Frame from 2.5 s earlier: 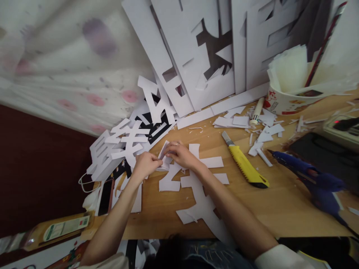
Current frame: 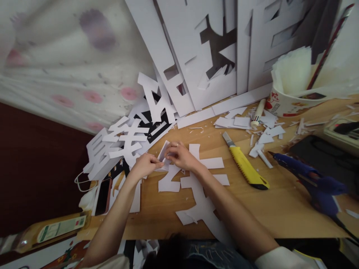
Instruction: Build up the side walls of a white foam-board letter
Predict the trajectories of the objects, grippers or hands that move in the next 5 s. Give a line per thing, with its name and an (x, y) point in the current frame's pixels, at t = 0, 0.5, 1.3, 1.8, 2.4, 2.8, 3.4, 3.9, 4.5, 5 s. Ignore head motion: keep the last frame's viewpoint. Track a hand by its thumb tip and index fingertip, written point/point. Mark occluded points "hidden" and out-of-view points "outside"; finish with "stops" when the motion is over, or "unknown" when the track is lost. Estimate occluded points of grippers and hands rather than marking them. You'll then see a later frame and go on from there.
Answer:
left hand: (165, 164)/(159, 169) (164, 163)/(157, 170) (146, 157)/(147, 161) (140, 153)/(154, 155) (130, 173)/(154, 168) (115, 176)/(153, 166) (141, 181)/(166, 169) (178, 201)/(185, 165) (188, 196)/(179, 159) (170, 174)/(176, 161)
right hand: (164, 157)/(165, 157) (166, 157)/(164, 158) (153, 166)/(151, 164) (153, 153)/(153, 157) (152, 171)/(148, 175) (159, 170)/(158, 168) (164, 180)/(165, 183) (229, 160)/(222, 163) (179, 194)/(195, 206) (244, 160)/(241, 188)

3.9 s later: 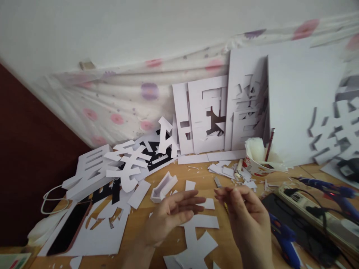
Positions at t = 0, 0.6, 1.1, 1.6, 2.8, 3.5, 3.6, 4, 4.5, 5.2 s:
left hand: (198, 215)/(199, 192) (203, 214)/(194, 187) (188, 197)/(190, 189) (151, 175)/(153, 174) (171, 186)/(174, 184) (145, 184)/(147, 183) (149, 186)/(151, 185) (157, 190)/(157, 191) (158, 192)/(157, 196) (160, 191)/(159, 194)
right hand: (230, 190)/(225, 193) (194, 213)/(203, 228) (236, 193)/(234, 216) (260, 214)/(260, 212) (213, 196)/(217, 208) unknown

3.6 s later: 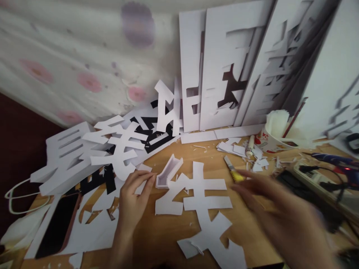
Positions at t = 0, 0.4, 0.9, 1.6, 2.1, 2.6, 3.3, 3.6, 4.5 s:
left hand: (153, 177)/(156, 176) (163, 178)/(163, 179) (164, 180)/(163, 183) (166, 178)/(164, 180) (166, 179)/(166, 182) (166, 179)/(166, 181) (168, 180)/(168, 185) (169, 181)/(168, 187) (168, 179)/(165, 192)
right hand: (221, 183)/(221, 171) (174, 186)/(168, 190) (173, 188)/(167, 191) (173, 186)/(166, 184) (182, 168)/(173, 163) (174, 169)/(170, 170) (179, 167)/(173, 161) (180, 167)/(176, 158) (182, 166)/(176, 159)

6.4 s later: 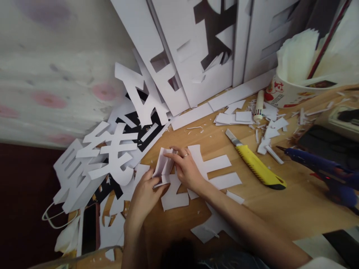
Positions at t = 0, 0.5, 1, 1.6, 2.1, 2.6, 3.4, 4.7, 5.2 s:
small white foam-board letter piece with side walls: (163, 166) (164, 167) (163, 167) (164, 168) (165, 169) (164, 167) (164, 167) (151, 179) (151, 179)
left hand: (166, 182)/(166, 185) (166, 183)/(167, 189) (165, 184)/(168, 186) (164, 184)/(169, 187) (162, 188)/(166, 179) (159, 177)/(161, 173) (160, 177)/(164, 171) (128, 183)/(142, 184) (125, 234)/(153, 227)
right hand: (179, 163)/(162, 155) (180, 164)/(162, 159) (180, 164)/(162, 159) (177, 160)/(169, 148) (171, 159)/(172, 148) (170, 158)/(172, 148) (171, 158)/(172, 148) (174, 169)/(168, 162) (158, 230)/(138, 247)

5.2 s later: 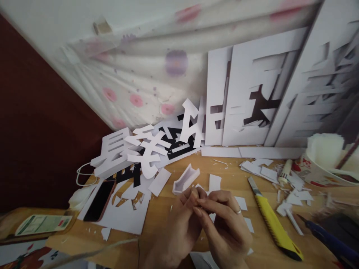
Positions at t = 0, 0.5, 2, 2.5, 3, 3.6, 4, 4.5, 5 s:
left hand: (195, 192)/(195, 206) (200, 201)/(195, 216) (202, 201)/(203, 211) (203, 198)/(200, 211) (174, 182)/(176, 192) (149, 176)/(149, 188) (180, 183)/(173, 184) (184, 185)/(177, 184) (181, 186)/(180, 184)
right hand: (198, 208)/(197, 204) (200, 216)/(200, 216) (211, 218)/(201, 208) (208, 214)/(202, 207) (243, 196)/(234, 209) (201, 169)/(198, 167) (194, 172)/(193, 168) stops

